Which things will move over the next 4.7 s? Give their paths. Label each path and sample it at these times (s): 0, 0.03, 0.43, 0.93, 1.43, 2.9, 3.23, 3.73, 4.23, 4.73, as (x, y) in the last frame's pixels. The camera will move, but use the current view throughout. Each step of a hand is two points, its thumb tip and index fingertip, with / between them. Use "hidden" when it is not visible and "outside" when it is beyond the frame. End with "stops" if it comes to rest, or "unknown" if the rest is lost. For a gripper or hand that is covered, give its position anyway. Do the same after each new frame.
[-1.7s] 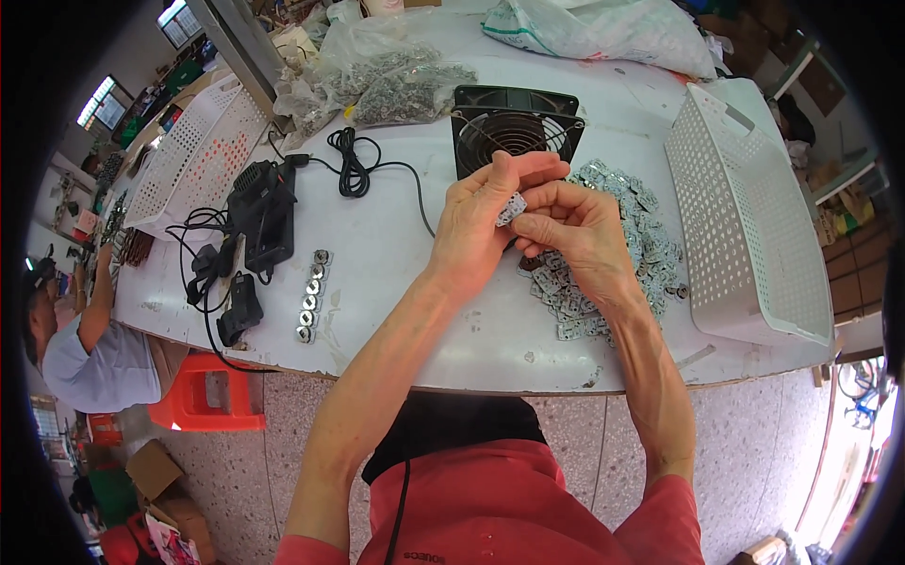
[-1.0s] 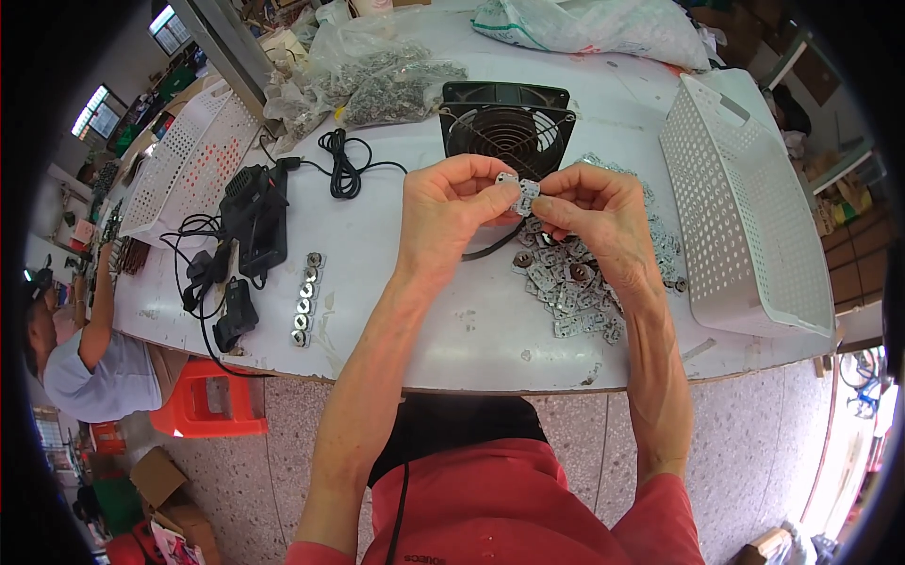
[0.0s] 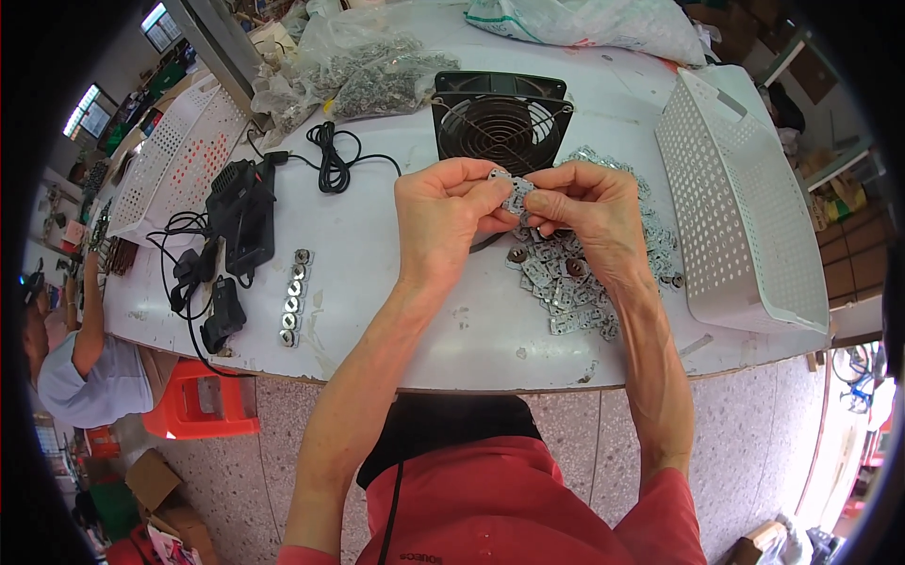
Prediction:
small silver circuit board piece: (513, 192) (515, 192) (517, 190) (517, 198) (523, 187) (512, 191) (512, 194) (517, 193) (525, 183) (539, 207)
left hand: (507, 183)/(505, 173) (507, 182)/(505, 173) (510, 177)/(510, 172) (507, 179)/(509, 179) (512, 186)/(513, 169) (499, 191)/(503, 179) (498, 193)/(503, 181) (503, 185)/(506, 178) (505, 181)/(505, 180) (527, 193)/(529, 198)
right hand: (533, 195)/(529, 186) (532, 195)/(529, 185) (536, 190)/(533, 181) (532, 188)/(525, 184) (542, 179)/(534, 179) (529, 191)/(521, 184) (528, 194)/(519, 184) (530, 188)/(524, 183) (539, 180)/(534, 174) (545, 192)/(546, 193)

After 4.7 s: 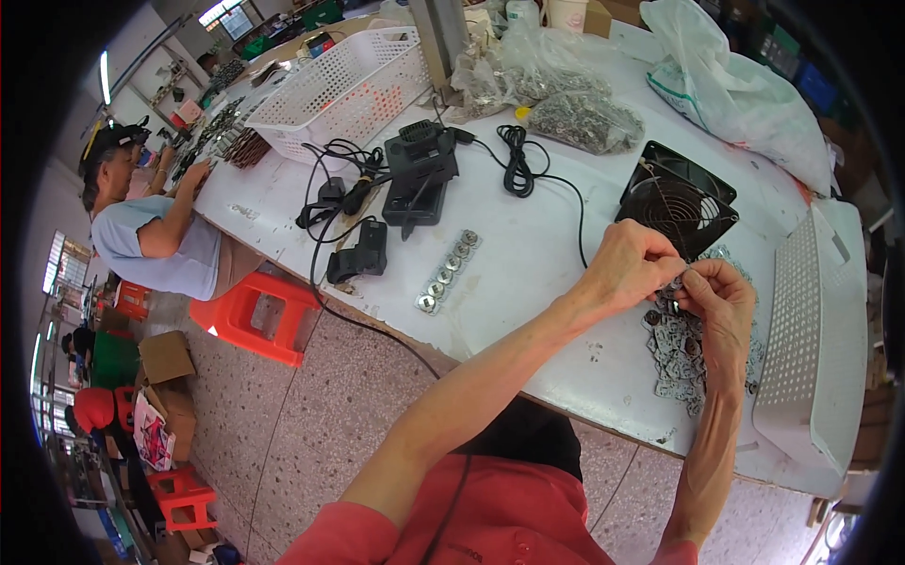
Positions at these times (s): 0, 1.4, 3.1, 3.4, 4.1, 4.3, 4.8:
small silver circuit board piece: (679, 281) (662, 265) (660, 266) (658, 263) (658, 259) (654, 251) (651, 246)
left hand: (675, 266)/(673, 271) (658, 259)/(667, 247) (649, 256)/(660, 251) (649, 254)/(658, 250) (648, 248)/(658, 243) (647, 242)/(654, 238) (640, 237)/(650, 230)
right hand: (688, 271)/(687, 271) (673, 271)/(670, 263) (670, 270)/(668, 263) (668, 267)/(666, 260) (671, 259)/(667, 252) (664, 252)/(661, 245) (660, 248)/(659, 240)

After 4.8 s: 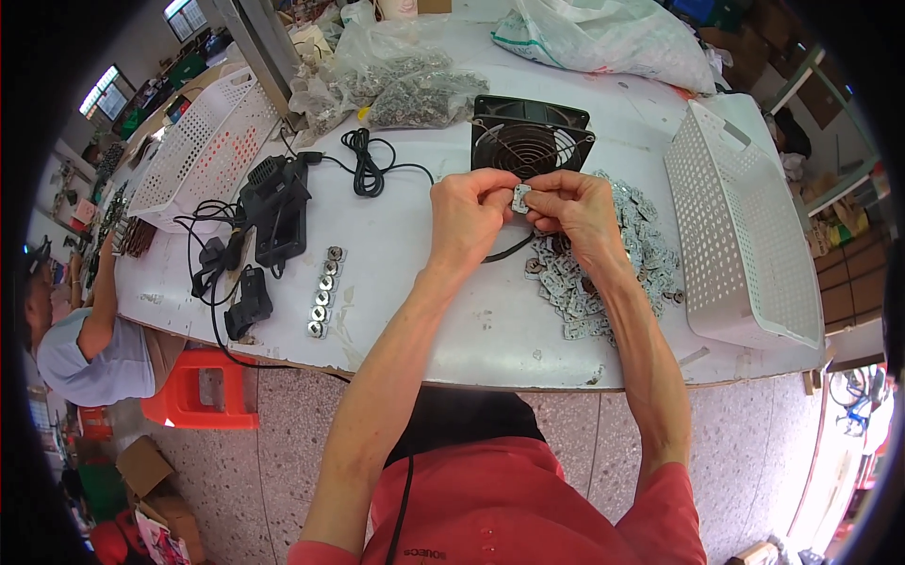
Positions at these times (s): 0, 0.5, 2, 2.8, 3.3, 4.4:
silver coin cell battery: hidden hidden hidden hidden (595, 160) (528, 215)
long strip of circuit boards with round metal holders: (325, 291) (325, 291) (325, 291) (325, 291) (325, 291) (379, 282)
left hand: (505, 194)/(515, 184) (509, 197)/(519, 187) (533, 221)/(539, 187) (526, 224)/(538, 193) (558, 252)/(579, 218) (368, 278)/(377, 267)
right hand: (529, 198)/(527, 191) (534, 198)/(532, 192) (550, 200)/(545, 196) (551, 199)/(543, 206) (603, 163)/(594, 165) (539, 216)/(531, 209)

